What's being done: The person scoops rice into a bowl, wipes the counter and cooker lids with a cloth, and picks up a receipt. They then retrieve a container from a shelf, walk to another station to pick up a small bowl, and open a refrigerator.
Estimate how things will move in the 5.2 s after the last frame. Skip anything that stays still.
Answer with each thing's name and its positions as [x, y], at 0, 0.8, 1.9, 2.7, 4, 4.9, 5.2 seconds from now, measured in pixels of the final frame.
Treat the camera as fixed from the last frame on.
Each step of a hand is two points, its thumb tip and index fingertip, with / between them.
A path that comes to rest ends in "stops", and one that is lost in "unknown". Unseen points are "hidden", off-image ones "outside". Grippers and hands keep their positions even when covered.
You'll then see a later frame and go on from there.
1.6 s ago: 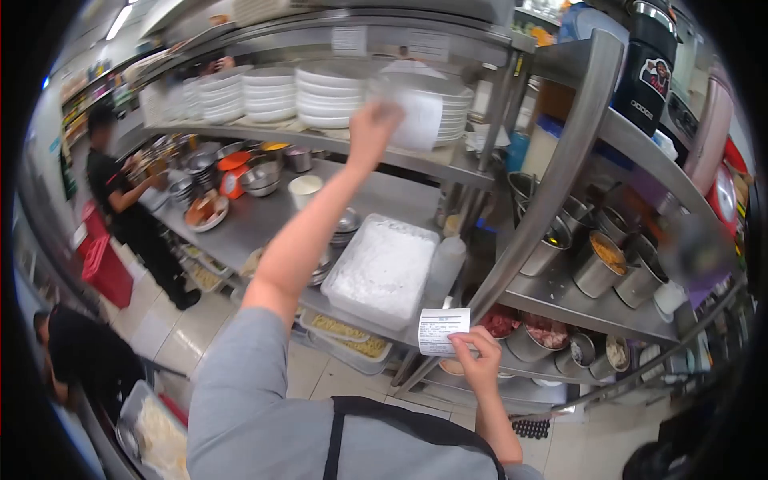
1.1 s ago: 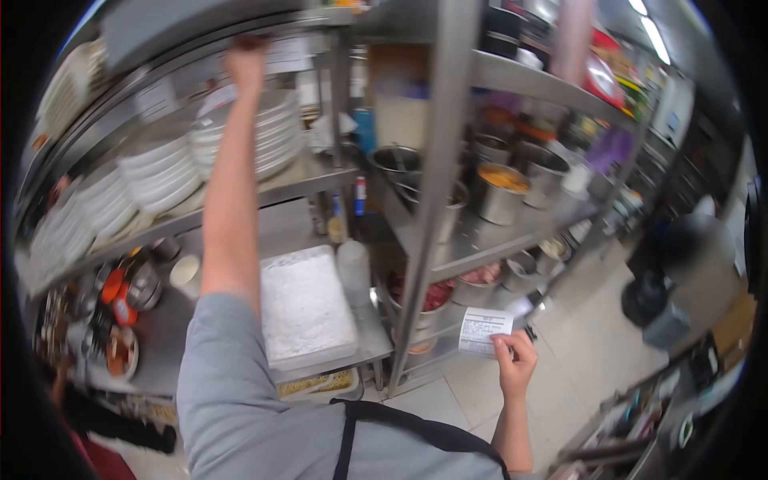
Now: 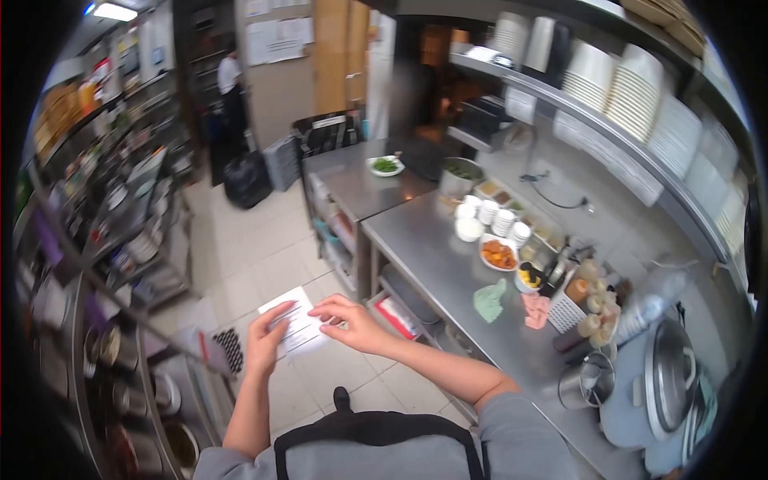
white printed receipt: [293, 323] [392, 235] [600, 187] [725, 173] [728, 184] [631, 200] [427, 192]
clear round plastic container: hidden [711, 154] [720, 154] [723, 153] [740, 154] [718, 150] [512, 233]
left hand: [286, 320]/[289, 302] [387, 227]/[391, 221] [596, 195]/[603, 189] [711, 187]/[726, 179] [719, 197]/[727, 187] [613, 204]/[630, 201] [422, 201]/[431, 193]
right hand: [325, 325]/[312, 310] [695, 131]/[711, 124] [731, 137]/[740, 150] unknown

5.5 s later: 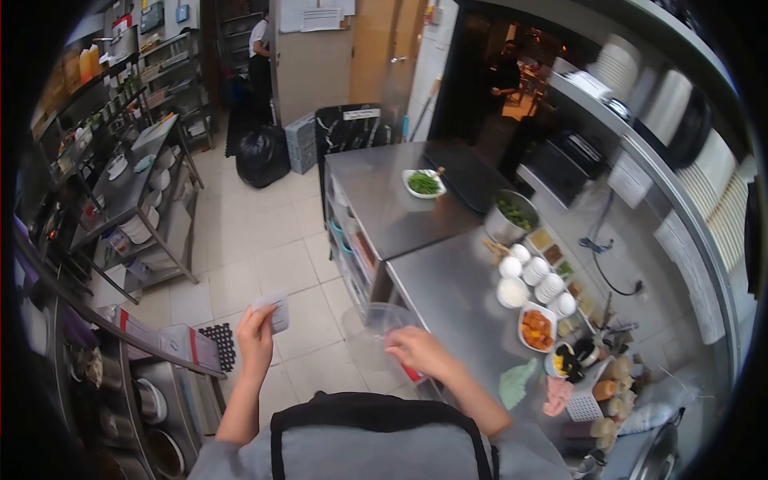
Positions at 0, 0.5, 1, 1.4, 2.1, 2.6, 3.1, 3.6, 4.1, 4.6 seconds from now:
white printed receipt: [272, 312] [246, 248] [169, 180] [148, 147] [136, 139] [130, 127] [116, 86] [112, 80] hidden hidden
clear round plastic container: [378, 335] [257, 253] [221, 192] [203, 164] [172, 140] [138, 148] [138, 148] [138, 148] [138, 148] hidden
left hand: [271, 315]/[278, 305] [243, 258]/[241, 251] [167, 184]/[168, 174] [142, 145]/[142, 145] [129, 137]/[128, 140] [127, 127]/[124, 129] [129, 128]/[125, 132] [139, 127]/[137, 130] [148, 128]/[144, 136] [172, 129]/[175, 135]
right hand: [391, 348]/[394, 343] [255, 249]/[257, 244] [221, 170]/[220, 167] [200, 144]/[199, 143] [170, 123]/[170, 122] [133, 122]/[129, 122] [118, 86]/[117, 84] [113, 75]/[112, 73] [156, 150]/[154, 152] [211, 142]/[213, 147]

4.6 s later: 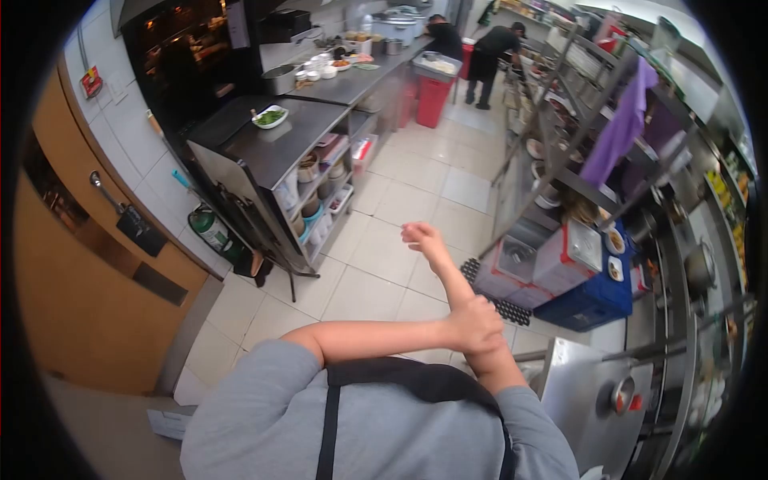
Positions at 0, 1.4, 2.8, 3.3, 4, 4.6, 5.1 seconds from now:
left hand: [497, 336]/[488, 322] [420, 76]/[425, 82] [361, 55]/[360, 60] [417, 97]/[416, 101] [462, 136]/[465, 140] [454, 133]/[457, 134] [452, 133]/[455, 138]
right hand: [404, 231]/[402, 227] [465, 101]/[465, 104] [368, 68]/[366, 69] [366, 81]/[356, 77] unknown

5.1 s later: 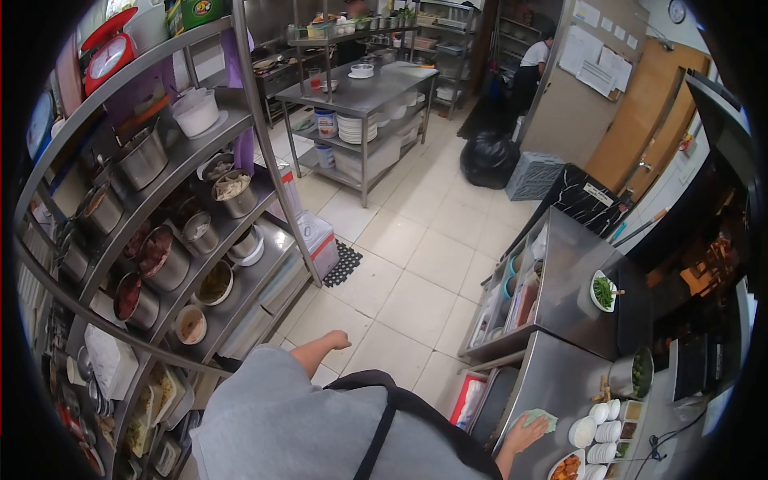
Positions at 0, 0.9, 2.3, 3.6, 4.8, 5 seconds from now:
light green cloth: [538, 421] outside outside outside hidden hidden
left hand: [349, 342]/[343, 341] [433, 370]/[427, 365] [567, 403]/[563, 406] outside unknown
right hand: [527, 413]/[546, 413] outside outside outside [95, 409]/[93, 404] [96, 408]/[95, 402]

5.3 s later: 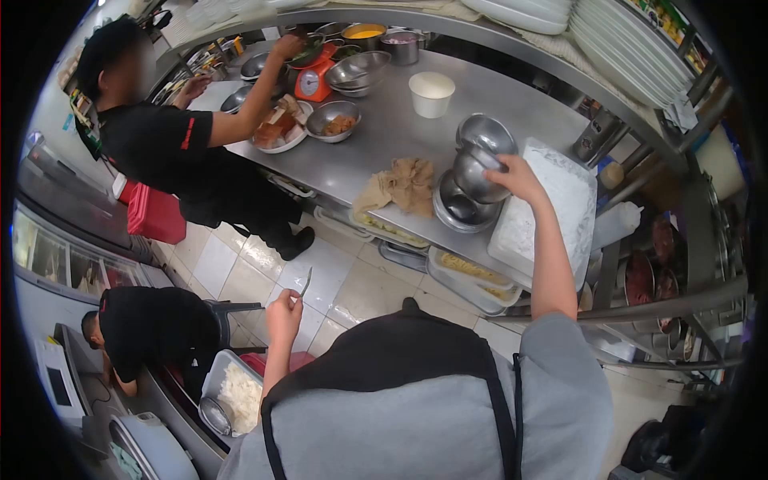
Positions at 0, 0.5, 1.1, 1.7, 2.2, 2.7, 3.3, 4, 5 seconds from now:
thin green vegetable stem: [307, 282] [331, 234] [324, 232] [309, 245] [306, 240] [286, 258] [207, 324] [144, 248] [122, 204]
small steel bowl: [481, 174] [505, 108] [469, 162] [416, 139] [412, 135] [374, 123] [221, 271] [164, 222] [134, 201]
left hand: [297, 297]/[294, 295] [322, 248]/[319, 246] [314, 246]/[312, 244] [301, 258]/[299, 256] [297, 253]/[295, 251] [279, 274]/[278, 272] [207, 328]/[209, 329] [143, 251]/[145, 252] [121, 205]/[121, 207]
right hand: [487, 170]/[492, 165] [521, 99]/[516, 108] [461, 186]/[469, 182] [417, 131]/[425, 132] [460, 128]/[470, 116] [382, 137]/[382, 133] [227, 270]/[226, 263] [166, 220]/[168, 214] [135, 202]/[139, 198]

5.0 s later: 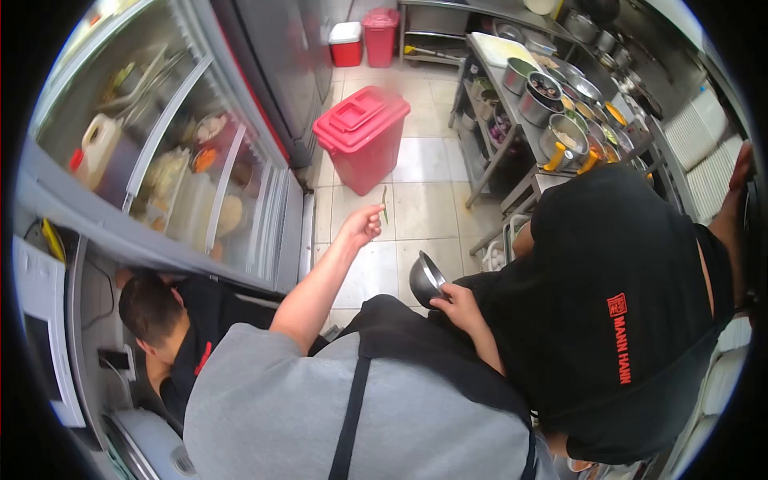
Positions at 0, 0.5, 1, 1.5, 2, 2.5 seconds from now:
thin green vegetable stem: [384, 204] [376, 154] hidden hidden hidden hidden
small steel bowl: [427, 280] [433, 216] [459, 173] [467, 134] [412, 61] [409, 60]
left hand: [381, 202]/[377, 205] [376, 150]/[371, 153] [531, 89]/[534, 94] [423, 124]/[421, 129] [349, 84]/[350, 89] [298, 54]/[297, 58]
right hand: [432, 299]/[441, 294] [431, 225]/[438, 226] [448, 181]/[457, 184] [460, 138]/[469, 141] [419, 67]/[422, 64] [415, 61]/[414, 59]

